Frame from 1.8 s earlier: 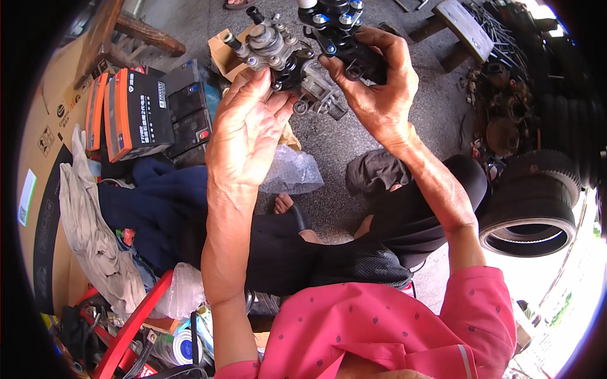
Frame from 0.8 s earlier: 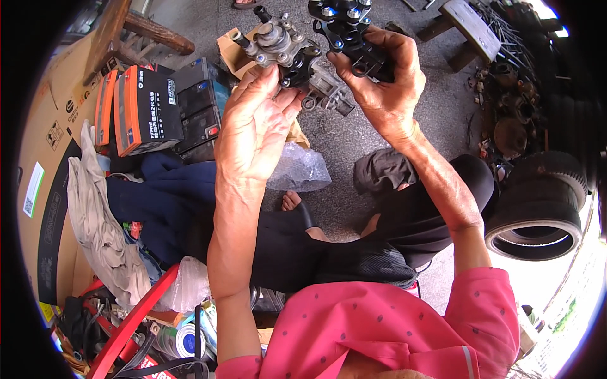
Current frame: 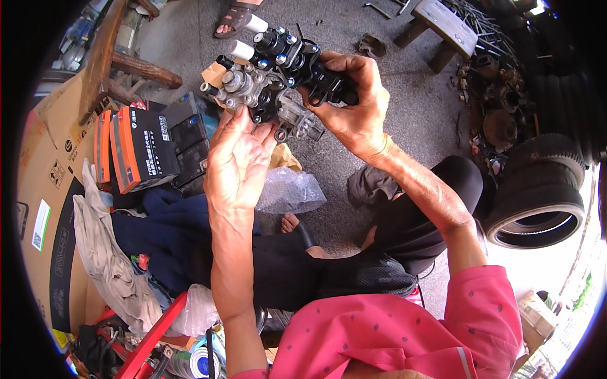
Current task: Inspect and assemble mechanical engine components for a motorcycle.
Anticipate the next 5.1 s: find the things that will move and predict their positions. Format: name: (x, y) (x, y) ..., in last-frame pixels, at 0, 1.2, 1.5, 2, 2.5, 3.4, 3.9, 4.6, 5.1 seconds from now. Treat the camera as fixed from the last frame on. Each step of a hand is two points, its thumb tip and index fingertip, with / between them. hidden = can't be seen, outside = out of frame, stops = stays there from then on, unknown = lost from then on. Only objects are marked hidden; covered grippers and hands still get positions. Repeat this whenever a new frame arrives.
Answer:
worn grey metal valve assembly: (266, 102) (267, 99) (266, 99) (264, 106) (264, 111) (264, 109) (266, 104) (273, 98) (297, 127)
black valve assembly with white caps: (299, 63) (302, 61) (302, 59) (292, 65) (289, 64) (347, 46) (326, 47) (335, 43) (364, 43)
left hand: (235, 112)/(245, 92) (237, 113)/(248, 98) (240, 111)/(250, 91) (235, 116)/(246, 95) (235, 122)/(244, 93) (239, 130)/(239, 91) (241, 139)/(245, 107) (263, 131)/(270, 88) (327, 171)/(265, 82)
right hand: (303, 96)/(333, 67) (303, 92)/(340, 66) (303, 92)/(340, 66) (305, 96)/(338, 70) (321, 96)/(339, 69) (323, 92)/(377, 66) (317, 88)/(363, 64) (322, 81)/(368, 59) (331, 87)/(388, 60)

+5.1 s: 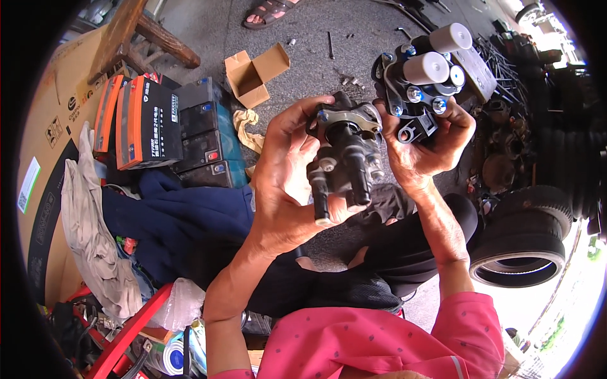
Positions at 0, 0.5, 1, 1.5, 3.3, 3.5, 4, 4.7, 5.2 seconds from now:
worn grey metal valve assembly: (344, 152) (338, 143) (284, 168) (340, 140) (325, 119) (296, 119) stops
black valve assembly with white caps: (420, 85) (406, 86) (362, 119) (448, 121) (408, 73) (370, 69) (343, 95) (343, 91) (346, 89)
left hand: (362, 201)/(321, 97) (363, 193)/(310, 89) (308, 181)/(277, 110) (354, 178)/(320, 107) (336, 140)/(312, 115) (292, 119)/(293, 116) (283, 117)/(287, 119) (272, 108)/(282, 110) (258, 110)/(286, 104)
right hand: (378, 117)/(437, 107) (376, 117)/(431, 102) (372, 140)/(403, 131) (396, 156)/(459, 136) (380, 92)/(422, 88) (356, 84)/(382, 81) (339, 109)/(355, 104) (338, 106)/(356, 98) (341, 106)/(358, 98)

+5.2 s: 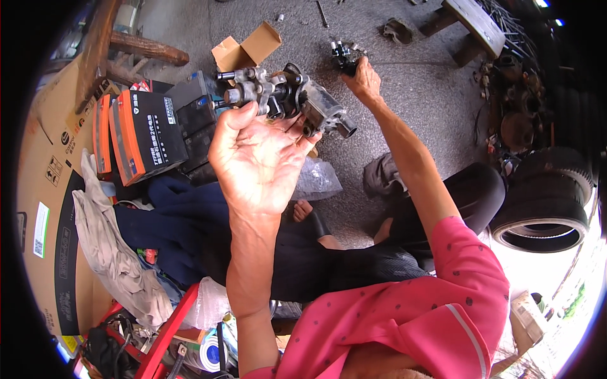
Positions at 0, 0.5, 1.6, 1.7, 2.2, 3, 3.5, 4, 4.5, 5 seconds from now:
worn grey metal valve assembly: (286, 98) (291, 98) (303, 109) (304, 110) (304, 108) (308, 110) (288, 105) (284, 102) stops
black valve assembly with white caps: (345, 56) (346, 57) (370, 71) stops
left hand: (244, 100)/(275, 87) (245, 102)/(287, 74) (254, 96)/(304, 99) (256, 95)/(309, 102) (255, 91)/(303, 101) (261, 93)/(309, 104) (253, 96)/(287, 99) (252, 93)/(277, 96) (241, 92)/(296, 98) (238, 91)/(295, 102)
right hand: (343, 75)/(360, 64) (346, 76)/(365, 59) (363, 154)/(358, 127) (362, 154)/(356, 128) (363, 144)/(359, 123) (360, 151)/(358, 127) (351, 165)/(349, 125) (348, 171)/(343, 146) (352, 173)/(349, 152) (353, 183)/(350, 164)

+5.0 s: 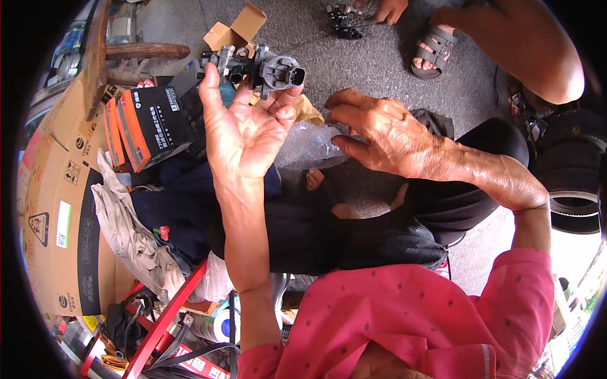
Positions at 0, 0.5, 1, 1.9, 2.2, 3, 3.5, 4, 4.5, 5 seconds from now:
worn grey metal valve assembly: (253, 69) (252, 68) (253, 68) (253, 68) (264, 69) (284, 65) (288, 61) (300, 56) (320, 37) (317, 38)
left hand: (207, 69)/(269, 67) (205, 68)/(262, 68) (205, 67)/(269, 68) (203, 67)/(261, 65) (230, 64)/(259, 63) (258, 68)/(275, 63) (276, 72)/(278, 69) (293, 72)/(281, 55) (313, 85)/(277, 47) (309, 86)/(273, 49)
right hand: (343, 142)/(337, 121) (343, 141)/(336, 119) (342, 134)/(337, 114) (340, 124)/(320, 76) (338, 115)/(331, 67) (329, 109)/(326, 63) (330, 103)/(328, 58) (335, 101)/(331, 62) (335, 103)/(311, 66) (339, 104)/(317, 75)

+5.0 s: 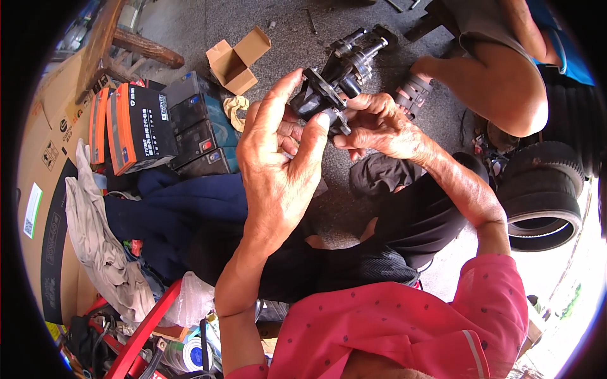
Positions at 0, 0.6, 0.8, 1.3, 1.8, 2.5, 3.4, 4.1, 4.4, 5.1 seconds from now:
worn grey metal valve assembly: (337, 79) (324, 86) (309, 83) (314, 98) (313, 98) (304, 96) (305, 94) (328, 65) (332, 63) (326, 66)
left hand: (326, 120)/(302, 80) (312, 97)/(308, 79) (276, 89)/(306, 86) (267, 86)/(308, 93) (269, 89)/(309, 91) (259, 85)/(297, 86) (260, 85)/(304, 88) (318, 108)/(297, 81) (325, 114)/(300, 79) (316, 102)/(295, 80)
right hand: (341, 139)/(324, 111) (341, 141)/(344, 94) (340, 145)/(348, 94) (345, 158)/(345, 102) (346, 156)/(344, 103) (349, 159)/(345, 103) (342, 159)/(345, 100) (367, 105)/(344, 76) (378, 103)/(340, 73) (354, 124)/(342, 78)

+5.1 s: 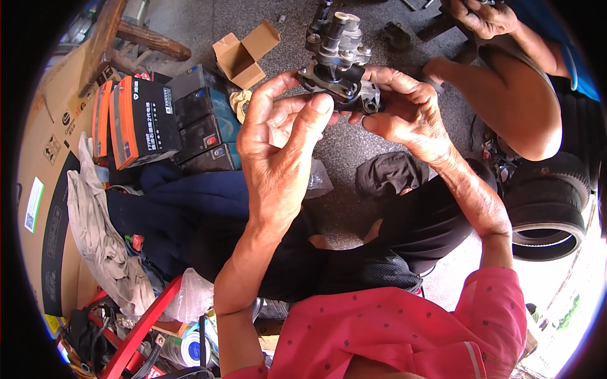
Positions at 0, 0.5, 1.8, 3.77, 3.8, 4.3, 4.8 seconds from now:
worn grey metal valve assembly: (339, 64) (328, 74) (349, 72) (327, 89) (327, 89) (323, 93) (323, 93)
left hand: (326, 103)/(305, 77) (333, 103)/(312, 76) (326, 102)/(317, 91) (300, 105)/(288, 67) (299, 105)/(287, 67) (305, 113)/(288, 72) (295, 114)/(280, 74)
right hand: (365, 126)/(355, 78) (361, 137)/(349, 87) (403, 99)/(351, 88) (358, 135)/(362, 88) (358, 135)/(361, 87) (358, 134)/(359, 95) (360, 133)/(371, 87)

